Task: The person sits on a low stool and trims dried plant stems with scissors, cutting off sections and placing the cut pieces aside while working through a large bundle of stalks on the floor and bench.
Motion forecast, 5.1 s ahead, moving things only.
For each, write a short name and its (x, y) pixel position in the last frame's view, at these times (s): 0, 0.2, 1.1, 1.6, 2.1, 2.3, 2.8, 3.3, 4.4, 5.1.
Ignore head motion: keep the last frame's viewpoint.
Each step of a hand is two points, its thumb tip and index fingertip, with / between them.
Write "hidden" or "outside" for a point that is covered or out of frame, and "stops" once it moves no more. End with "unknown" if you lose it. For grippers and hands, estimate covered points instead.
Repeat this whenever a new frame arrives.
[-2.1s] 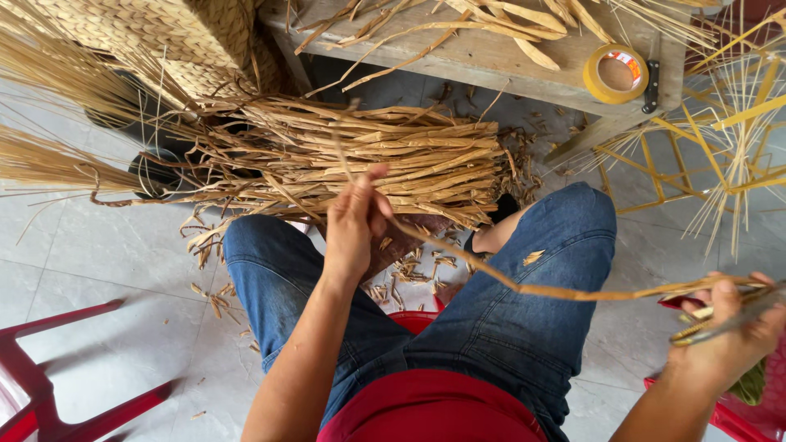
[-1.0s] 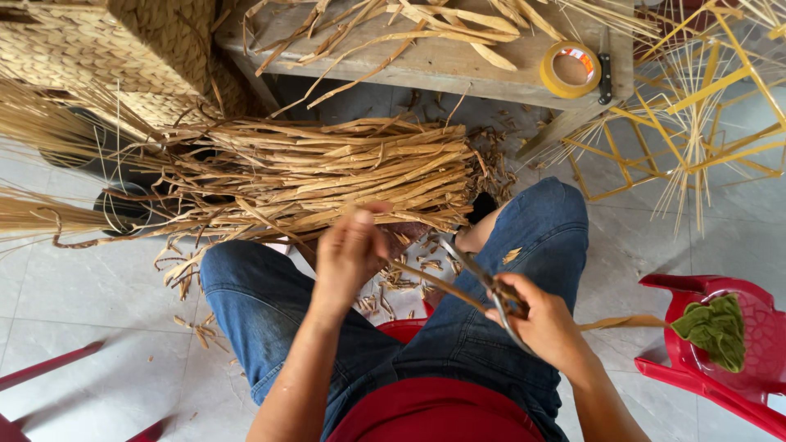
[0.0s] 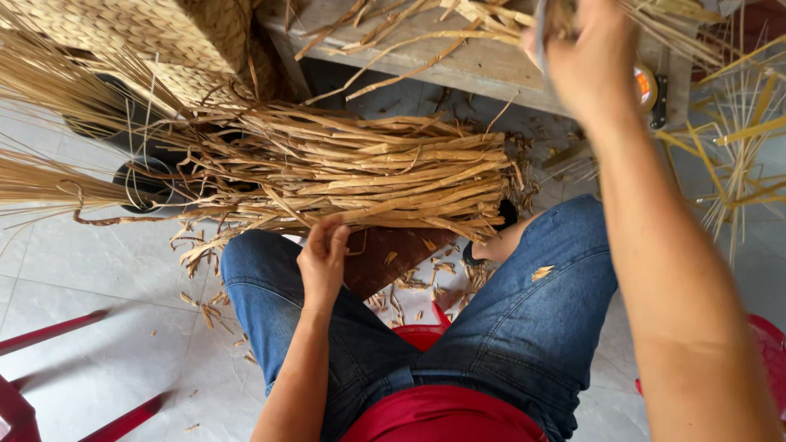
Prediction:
metal scissors: (545, 27) (489, 160) (511, 212) (519, 206) (488, 255) (483, 259) (477, 274) (483, 271) (509, 271) (688, 290)
dried plant stem: hidden hidden (357, 241) (415, 289) (413, 331) (415, 335) (412, 348) (409, 357) (404, 364) (474, 277)
left hand: (345, 223)/(342, 213) (372, 229)/(369, 219) (361, 237)/(354, 239) (416, 295)/(411, 291) (465, 253)/(469, 232) (470, 256)/(474, 241) (459, 242)/(461, 233) (473, 246)/(470, 242) (490, 268)/(487, 263) (471, 289)/(488, 270)
right hand: (516, 54)/(532, 28) (478, 183)/(485, 159) (486, 221)/(492, 207) (484, 220)/(493, 202) (456, 283)/(459, 237) (452, 288)/(453, 243) (449, 303)/(469, 244) (455, 294)/(466, 260) (492, 291)/(484, 276) (628, 292)/(649, 267)

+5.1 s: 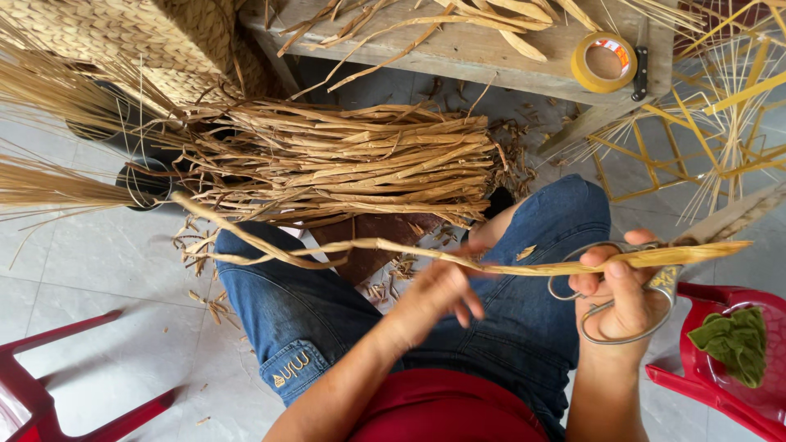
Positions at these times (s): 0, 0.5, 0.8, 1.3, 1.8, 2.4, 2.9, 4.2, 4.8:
metal scissors: (673, 260) (739, 308) (748, 327) (540, 270) (553, 266) (496, 219) outside (417, 299) (423, 292)
dried plant stem: (461, 260) (526, 253) (481, 294) (470, 309) (483, 313) (420, 226) outside hidden hidden
dried plant stem: (233, 230) (233, 230) (233, 230) (233, 230) (233, 230) (233, 230) (233, 230) (376, 241) (385, 252)
left hand: (458, 272)/(477, 253) (345, 186)/(370, 178) (397, 222)/(421, 233) (446, 277)/(449, 270) (440, 266)/(443, 269) (292, 228)/(305, 198) (290, 240)/(244, 219) (402, 257)/(409, 224) (335, 215)/(351, 191)
right hand: (613, 266)/(634, 240) (704, 277)/(722, 273) outside/(775, 308) (522, 301)/(529, 250) (534, 290)/(537, 267) (512, 242)/(512, 209) outside (391, 284)/(388, 260) (415, 307)/(415, 298)

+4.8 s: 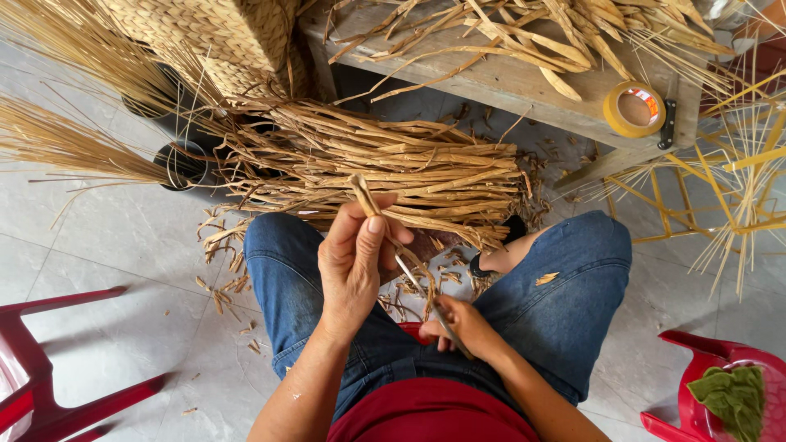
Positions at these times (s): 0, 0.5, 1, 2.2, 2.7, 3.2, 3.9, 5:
metal scissors: (432, 307) (477, 282) (471, 278) (626, 312) (597, 320) (638, 322) (524, 307) (583, 55)
dried plant stem: (415, 260) (446, 286) (458, 286) (463, 304) (452, 311) (442, 299) (463, 307) (548, 47)
left hand: (375, 218)/(391, 198) (436, 246)/(440, 238) (461, 258)/(459, 261) (405, 220)/(426, 213) (418, 228)/(431, 212) (439, 253)/(453, 247) (464, 272)/(480, 272) (364, 219)/(360, 203)
right hand: (424, 321)/(424, 312) (455, 319)/(479, 258) (449, 323)/(472, 266) (580, 320)/(592, 298) (560, 333)/(567, 315) (594, 339)/(621, 302) (502, 337)/(512, 301) (585, 2)/(570, 28)

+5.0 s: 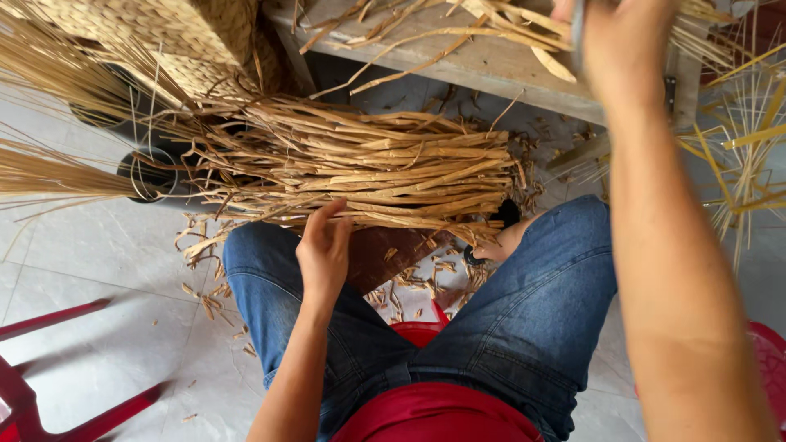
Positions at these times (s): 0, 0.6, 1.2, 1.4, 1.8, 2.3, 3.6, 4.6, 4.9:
metal scissors: (577, 27) (511, 222) (546, 209) (537, 219) (473, 265) (515, 245) (480, 275) (724, 307) (728, 316)
dried plant stem: hidden hidden (409, 269) (421, 292) (403, 339) (394, 364) (410, 361) (504, 292) (500, 314)
left hand: (349, 215)/(343, 198) (374, 171)/(368, 168) (402, 277)/(400, 271) (425, 293)/(416, 283) (465, 262)/(451, 218) (457, 282)/(474, 265) (463, 262)/(466, 262) (389, 226)/(402, 216) (389, 238)/(416, 236)
right hand: outside (492, 229)/(497, 215) (517, 228)/(520, 207) (495, 241)/(504, 220) (443, 291)/(453, 265) (473, 277)/(501, 232) (455, 305)/(466, 273) (669, 308)/(685, 293) (685, 314)/(732, 308)

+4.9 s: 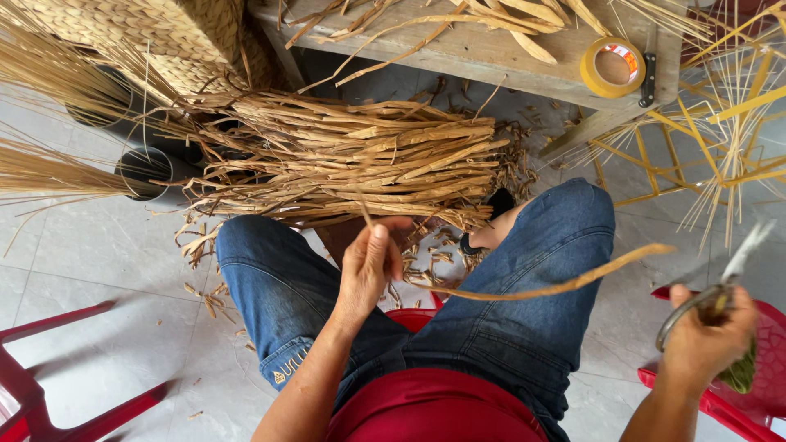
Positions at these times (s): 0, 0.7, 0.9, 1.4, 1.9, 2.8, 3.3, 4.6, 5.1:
metal scissors: (721, 292) (522, 278) (536, 267) (501, 222) (550, 15) (509, 200) (528, 197) (533, 241) (533, 232)
dried plant stem: (491, 297) (479, 312) (487, 303) (410, 230) (512, 12) hidden hidden hidden hidden
dried plant stem: hidden hidden hidden hidden hidden (373, 205) (394, 264) (383, 282) (390, 262)
left hand: (379, 226)/(406, 224) (470, 277)/(463, 279) (440, 246)/(455, 256) (298, 217)/(313, 190) (380, 238)/(374, 224) (380, 211)/(368, 208) (426, 266)/(416, 238) (449, 267)/(457, 267) (467, 249)/(456, 234)
right hand: (679, 292)/(725, 284) (510, 312)/(514, 270) (522, 300)/(536, 266) (515, 246)/(513, 217) outside (486, 211)/(494, 193) (485, 216)/(505, 185) (478, 269)/(498, 231) (481, 260)/(507, 211)

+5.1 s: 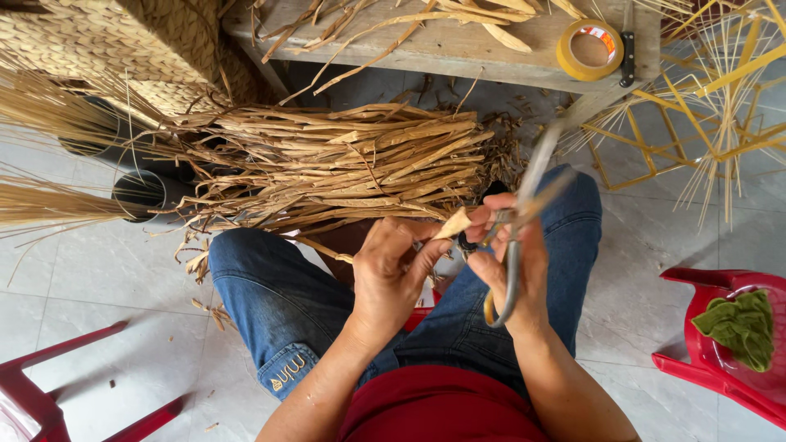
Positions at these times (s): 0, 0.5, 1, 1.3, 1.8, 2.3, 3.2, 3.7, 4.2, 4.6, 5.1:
metal scissors: (516, 223) (459, 265) (471, 260) (501, 246) (685, 251) (681, 267) (506, 300) (469, 261) (480, 233) (487, 213) (533, 194)
dried plant stem: (375, 264) (373, 268) (375, 272) (390, 263) (468, 246) (415, 321) (423, 293) (360, 206) hidden hidden hidden
left hand: (450, 246)/(438, 232) (440, 242)/(443, 244) (453, 245)/(449, 253) (472, 263)/(473, 243) (388, 223)/(408, 217) (397, 248)/(422, 256) (361, 219)/(389, 222) (271, 224)/(289, 199) (357, 238)/(354, 227) (386, 212)/(383, 201) (396, 235)/(394, 224)
right hand: (466, 255)/(489, 204) (429, 293)/(452, 241) (446, 289)/(455, 257) (461, 269)/(471, 236) (616, 269)/(641, 244) (639, 279)/(666, 248) (505, 330)/(504, 294) (481, 274)/(474, 253) unknown

